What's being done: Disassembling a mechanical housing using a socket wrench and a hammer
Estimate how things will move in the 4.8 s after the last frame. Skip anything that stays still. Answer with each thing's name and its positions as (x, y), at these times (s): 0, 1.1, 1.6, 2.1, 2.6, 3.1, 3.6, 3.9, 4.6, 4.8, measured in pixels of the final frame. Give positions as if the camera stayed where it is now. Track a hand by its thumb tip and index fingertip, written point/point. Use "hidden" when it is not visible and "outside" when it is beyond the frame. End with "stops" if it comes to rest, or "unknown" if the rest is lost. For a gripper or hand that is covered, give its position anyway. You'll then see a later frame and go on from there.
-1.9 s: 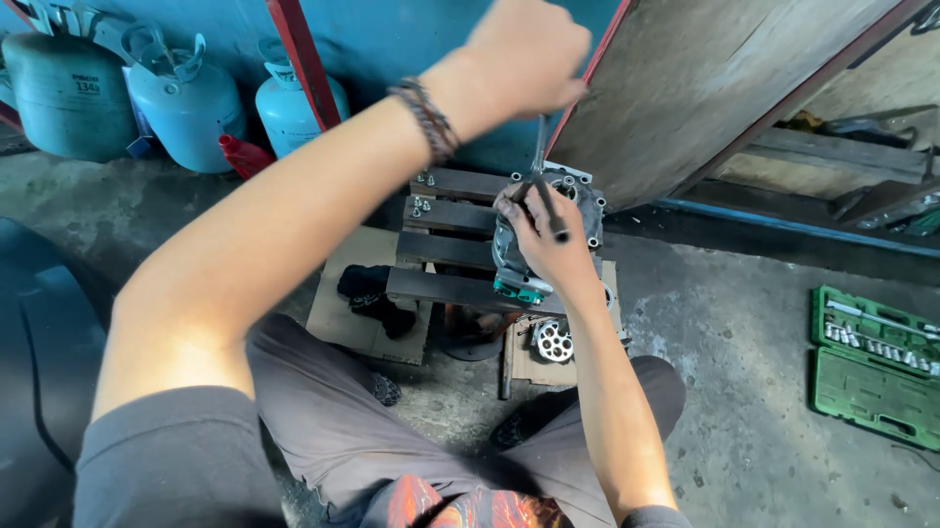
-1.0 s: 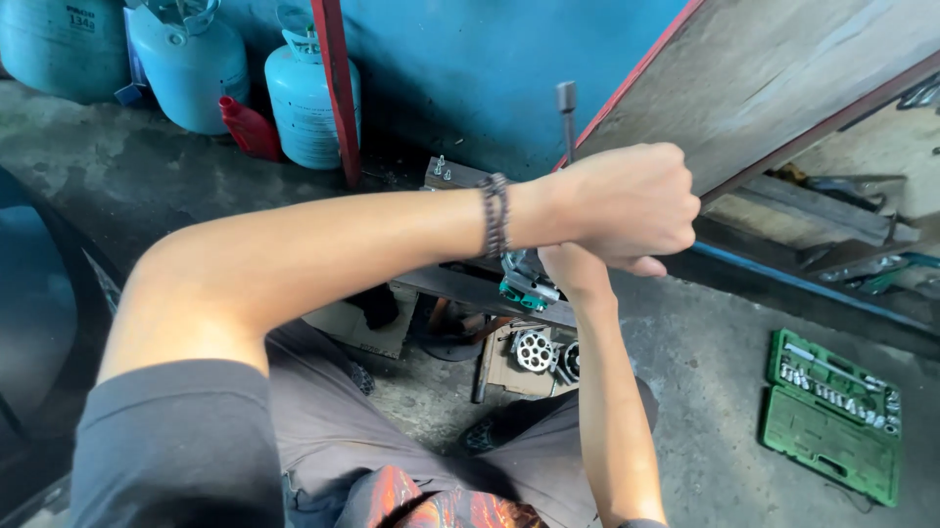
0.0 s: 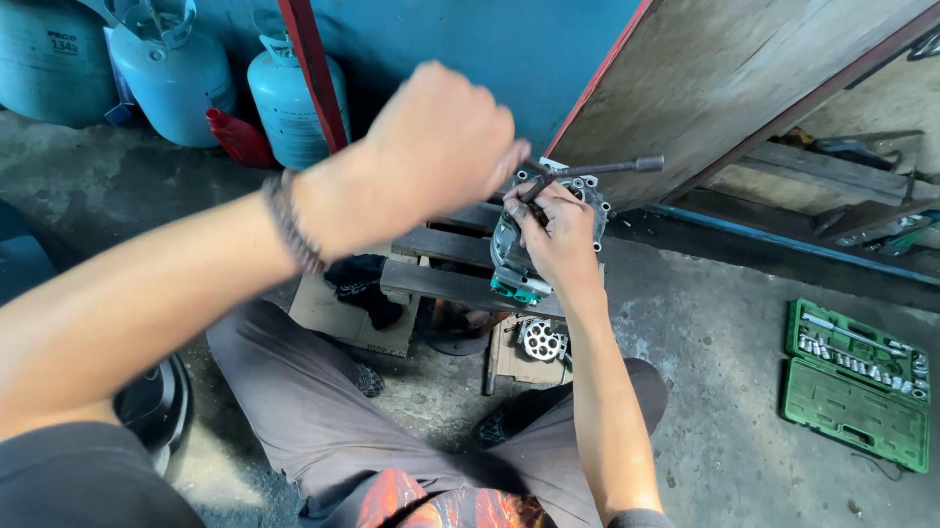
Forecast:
Y-shaped socket wrench: (549, 175) (517, 186) (533, 184) (537, 168) (539, 162) (509, 109) (522, 177) (533, 176) (571, 115) (548, 131)
left hand: (524, 137)/(464, 147) (640, 158)/(587, 116) (570, 67)/(528, 84) (512, 90)/(499, 79) (528, 236)/(487, 212) (630, 203)/(616, 175) (587, 99)/(530, 84) (523, 119)/(436, 130) (628, 264)/(587, 213) (659, 260)/(630, 201)
right hand: (513, 207)/(513, 201) (500, 210)/(504, 201) (507, 210)/(504, 204) (509, 210)/(504, 199) (521, 224)/(520, 203) (511, 212)/(514, 209) (509, 215)/(502, 205) (510, 211)/(504, 209) (524, 221)/(530, 213) (516, 216)/(525, 201)

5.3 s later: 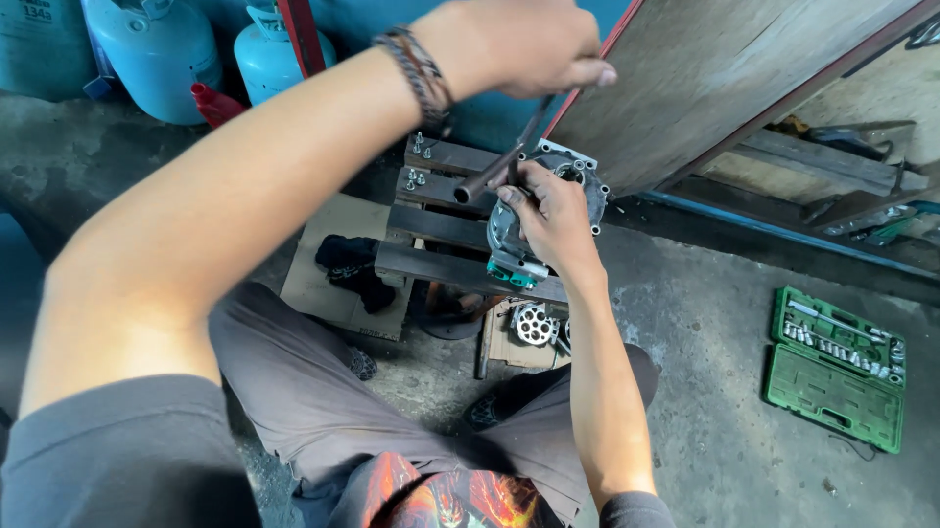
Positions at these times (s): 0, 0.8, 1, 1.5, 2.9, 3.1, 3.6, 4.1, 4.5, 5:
Y-shaped socket wrench: (521, 148) (527, 170) (435, 145) (364, 244) (332, 254) (333, 258) (324, 267) (395, 267) (408, 251) (407, 237)
small metal bolt: hidden hidden hidden (483, 179) (429, 145) (432, 149) (437, 136) stops
left hand: (612, 71)/(556, 80) (497, 78)/(454, 133) (347, 100)/(361, 159) (309, 242)/(330, 271) (311, 286)/(336, 307) (311, 290)/(335, 312) (309, 308)/(331, 321) (359, 286)/(378, 320) (381, 272)/(394, 303) (373, 266)/(403, 282)
right hand: (505, 194)/(501, 187) (504, 201)/(505, 177) (500, 205)/(500, 185) (486, 175)/(488, 172) (425, 146)/(425, 138) (433, 152)/(431, 136) (439, 191)/(446, 154) (455, 281)/(455, 269) (462, 271)/(475, 246) (444, 245)/(447, 219)

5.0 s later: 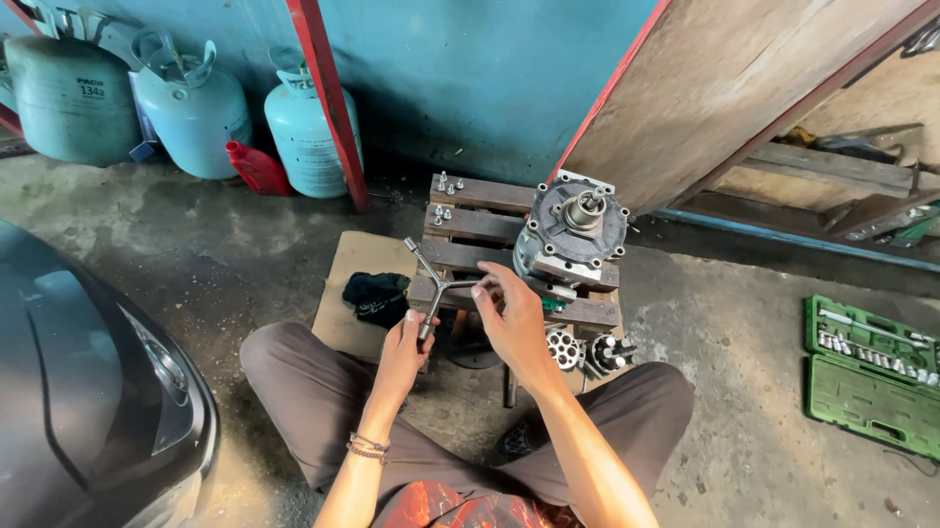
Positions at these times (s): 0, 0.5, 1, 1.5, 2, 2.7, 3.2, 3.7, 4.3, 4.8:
Y-shaped socket wrench: (442, 285) (445, 289) (435, 294) (477, 320) (650, 353) (656, 267) (649, 264) (640, 262) (632, 255) (611, 264)
left hand: (409, 312)/(437, 326) (394, 335)/(392, 321) (435, 337)/(420, 343) (475, 384)/(467, 373) (596, 405)/(587, 369) (615, 218)/(599, 193) (617, 221)/(600, 197) (616, 222)/(596, 200) (614, 221)/(598, 193) (618, 221)/(603, 187)
right hand: (478, 290)/(479, 265) (538, 326)/(541, 311) (545, 350)/(548, 336) (499, 368)/(488, 337) (652, 352)/(643, 337) (665, 263)/(652, 262) (657, 259)/(644, 259) (647, 254)/(635, 256) (628, 252)/(620, 251) (608, 257)/(620, 266)

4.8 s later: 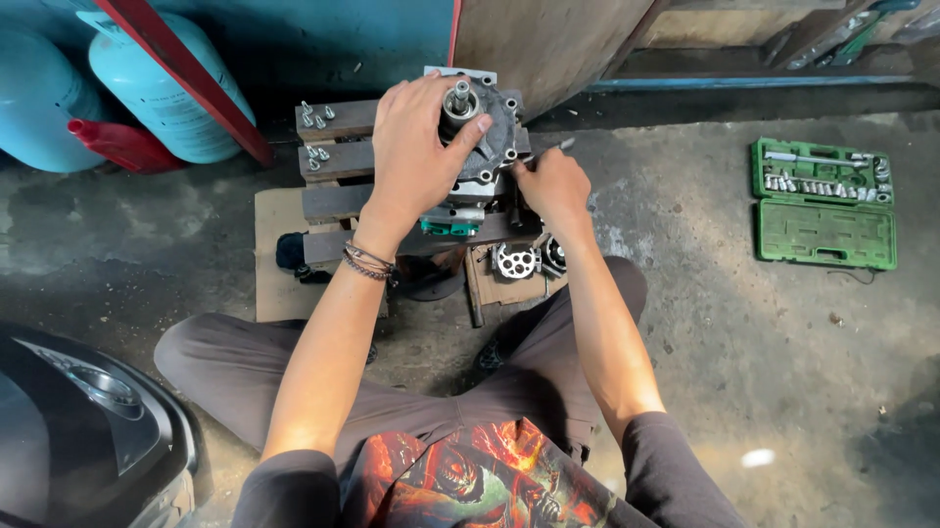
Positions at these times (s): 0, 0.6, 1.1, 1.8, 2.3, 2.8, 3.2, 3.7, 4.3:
Y-shaped socket wrench: (520, 173) (511, 180) (539, 159) stops
wooden-handled claw hammer: (472, 286) (472, 286) (472, 286) (472, 286) (485, 205) (499, 212) (524, 201) (667, 159) (610, 194)
left hand: (489, 123)/(464, 84) (492, 123)/(466, 92) (496, 124)/(471, 101) (487, 142)/(465, 116) (346, 298)/(293, 270) (500, 258)/(493, 253) (515, 242)/(506, 238) (528, 309)/(535, 296) (474, 115)/(437, 49)
right hand: (521, 165)/(539, 172) (506, 181)/(516, 190) (568, 185)/(570, 186) (494, 288)/(501, 288) (485, 256)/(494, 240) (496, 263)/(503, 264) (510, 248)/(515, 253) (606, 202)/(604, 197) (579, 264)/(559, 260)

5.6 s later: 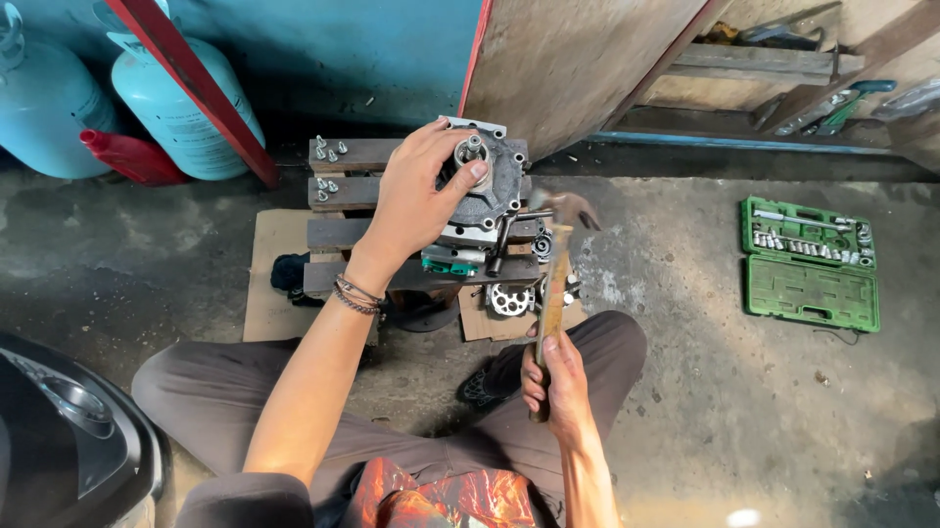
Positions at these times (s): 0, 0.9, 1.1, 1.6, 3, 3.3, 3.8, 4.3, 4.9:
wooden-handled claw hammer: (554, 293) (538, 304) (537, 304) (528, 307) (522, 277) (521, 280) (526, 286) (522, 286) (532, 279)
right hand: (551, 337)/(533, 333) (532, 344)/(513, 344) (530, 345)/(511, 345) (525, 344)/(505, 345) (533, 305)/(507, 304) (530, 305)/(506, 304) (533, 311)/(510, 311) (530, 314)/(506, 317) (539, 314)/(518, 317)

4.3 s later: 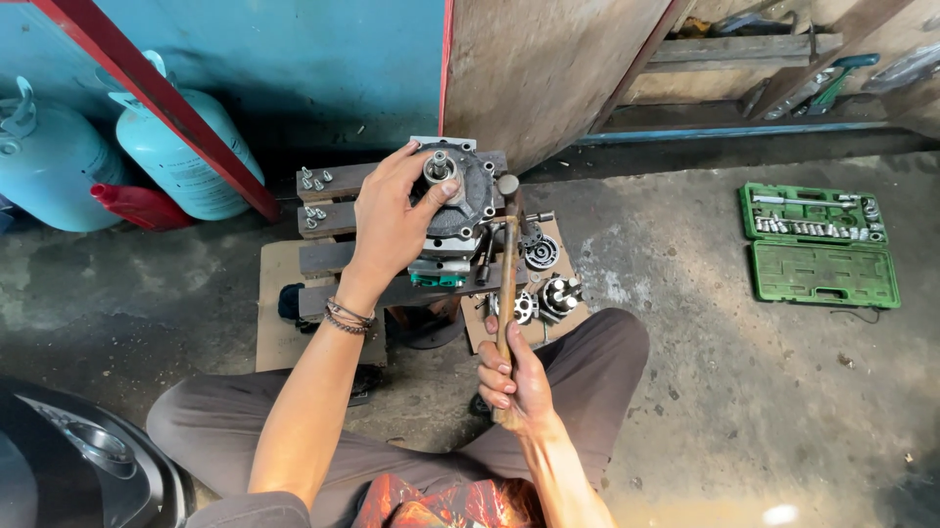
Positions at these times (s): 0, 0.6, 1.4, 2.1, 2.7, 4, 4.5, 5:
wooden-handled claw hammer: (508, 293) (516, 285) (512, 298) (565, 207) (544, 216) (560, 217) (571, 227) (567, 273)
round housing cover with shaft: (445, 186) (445, 189) (445, 191) (443, 189) (442, 187) (399, 184) (341, 198) (299, 232)
left hand: (457, 182)/(446, 157) (451, 189)/(440, 160) (450, 190)/(439, 160) (453, 187)/(440, 163) (450, 182)/(438, 160) (390, 180)/(385, 152) (314, 194)/(327, 169) (232, 245)/(276, 204)
right hand: (518, 320)/(495, 325) (527, 319)/(506, 323) (521, 330)/(500, 334) (568, 241)/(560, 253) (557, 246)/(544, 253) (560, 262)/(559, 255) (565, 280)/(581, 260) (553, 330)/(574, 302)

